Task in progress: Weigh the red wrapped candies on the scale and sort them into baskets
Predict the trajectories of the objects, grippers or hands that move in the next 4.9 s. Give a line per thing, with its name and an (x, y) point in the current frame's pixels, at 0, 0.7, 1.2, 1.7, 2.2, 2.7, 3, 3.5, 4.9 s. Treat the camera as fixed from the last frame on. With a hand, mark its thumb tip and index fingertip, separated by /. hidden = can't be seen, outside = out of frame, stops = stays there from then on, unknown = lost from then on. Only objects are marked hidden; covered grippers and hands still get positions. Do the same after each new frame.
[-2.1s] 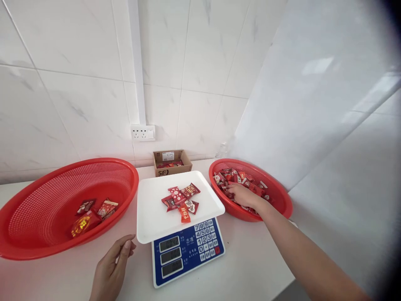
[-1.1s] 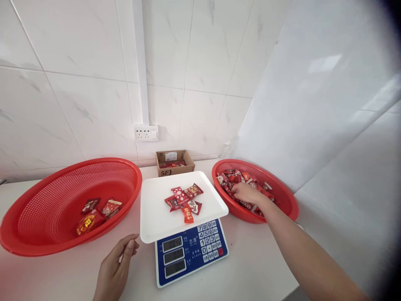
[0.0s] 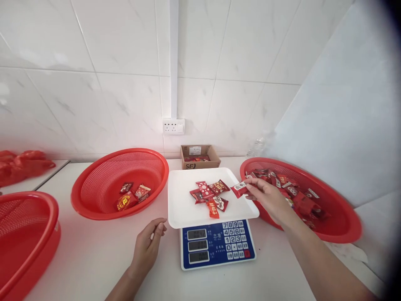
red candy with white label: (240, 189) (237, 196) (238, 194) (234, 196) (232, 197) (227, 200) (229, 185) (221, 188) (205, 203)
right hand: (245, 183)/(244, 182) (238, 194)/(241, 188) (238, 194)/(241, 186) (235, 196)/(236, 188) (234, 198)/(237, 197) (231, 201)/(232, 201) (234, 188)/(234, 188) (225, 191)/(229, 189) (265, 229)/(258, 222)

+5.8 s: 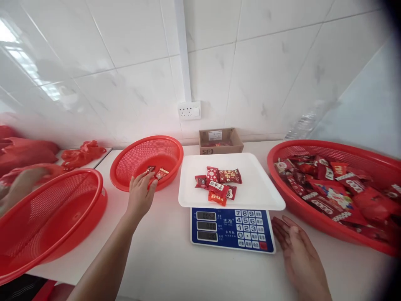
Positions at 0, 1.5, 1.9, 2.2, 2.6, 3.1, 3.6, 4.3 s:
red plastic basket: (147, 162) (95, 249) (67, 230) (43, 236) stops
red polka-dot candy: (212, 175) (212, 175) (212, 175) (212, 175) (212, 175) (189, 161) (172, 152) (153, 167)
dark red candy with gold print: (230, 176) (230, 176) (230, 176) (230, 176) (230, 176) (230, 172) (177, 145) (172, 166)
left hand: (155, 180)/(156, 174) (106, 188)/(122, 171) (109, 169)/(106, 161) (155, 182)/(159, 177) (207, 191)/(207, 166) (232, 183)/(226, 172) (177, 148)/(175, 150) (155, 215)/(161, 195)

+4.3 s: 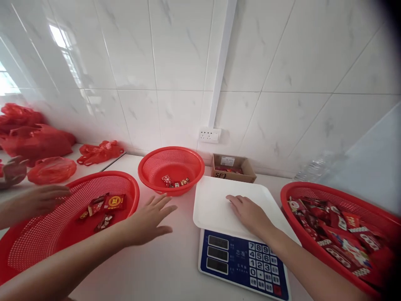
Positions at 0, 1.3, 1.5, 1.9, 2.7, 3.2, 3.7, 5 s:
red polka-dot candy: hidden hidden hidden (319, 187) (244, 197) (251, 208) stops
dark red candy with white patch: hidden hidden hidden hidden (241, 188) (242, 188) (234, 195) (234, 195)
left hand: (171, 228)/(178, 208) (175, 218)/(175, 212) stops
right hand: (231, 203)/(225, 199) (294, 224)/(300, 204) (310, 223)/(308, 210) (297, 192)/(297, 189) (240, 190)/(239, 186) (244, 191)/(237, 184) (246, 190)/(242, 184) (324, 226)/(313, 218)

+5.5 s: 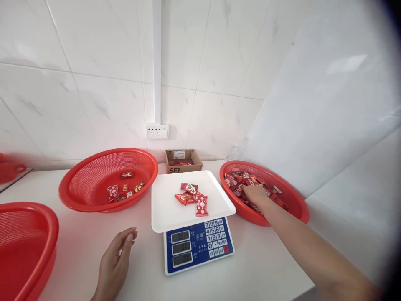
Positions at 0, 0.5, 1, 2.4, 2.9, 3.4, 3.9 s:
small orange candy: hidden (218, 178) hidden (197, 191) stops
maroon candy with white lettering: hidden hidden hidden hidden (245, 187) (228, 180) (205, 195)
right hand: (244, 189)/(242, 191) (221, 179)/(217, 178) (186, 205)/(184, 190) unknown

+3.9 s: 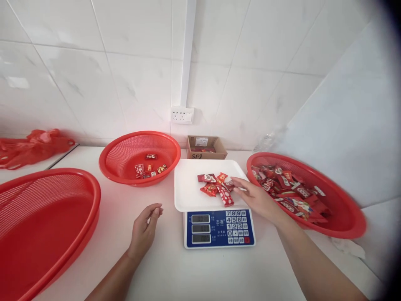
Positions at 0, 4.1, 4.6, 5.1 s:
red plastic basket: (44, 226) (44, 226) (44, 226) (129, 172)
red plastic basket: (140, 158) (72, 284) outside (15, 219)
left hand: (159, 208)/(162, 206) (83, 196)/(83, 182) (78, 180)/(78, 172) (146, 201)/(148, 193)

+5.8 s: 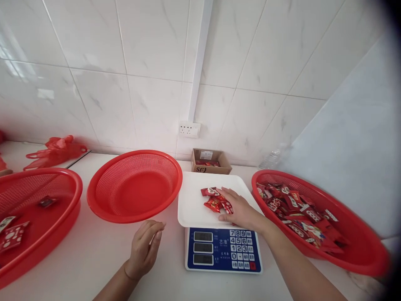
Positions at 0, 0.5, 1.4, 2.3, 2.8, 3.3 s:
red polka-dot candy: (226, 206) (234, 198) (122, 186) stops
red candy with gold print: (213, 205) (213, 205) (212, 198) (200, 183) (165, 171) (162, 174)
dark red candy with white patch: (209, 191) (209, 191) (208, 192) (198, 170) (168, 159) (167, 161)
left hand: (157, 232)/(166, 227) (159, 233)/(167, 228) (157, 221)/(159, 207) (157, 222)/(161, 211) stops
right hand: (219, 215)/(216, 189) (231, 196)/(223, 189) (199, 203)/(201, 184) (192, 169)/(196, 175) (161, 155)/(163, 162) (157, 159)/(159, 165)

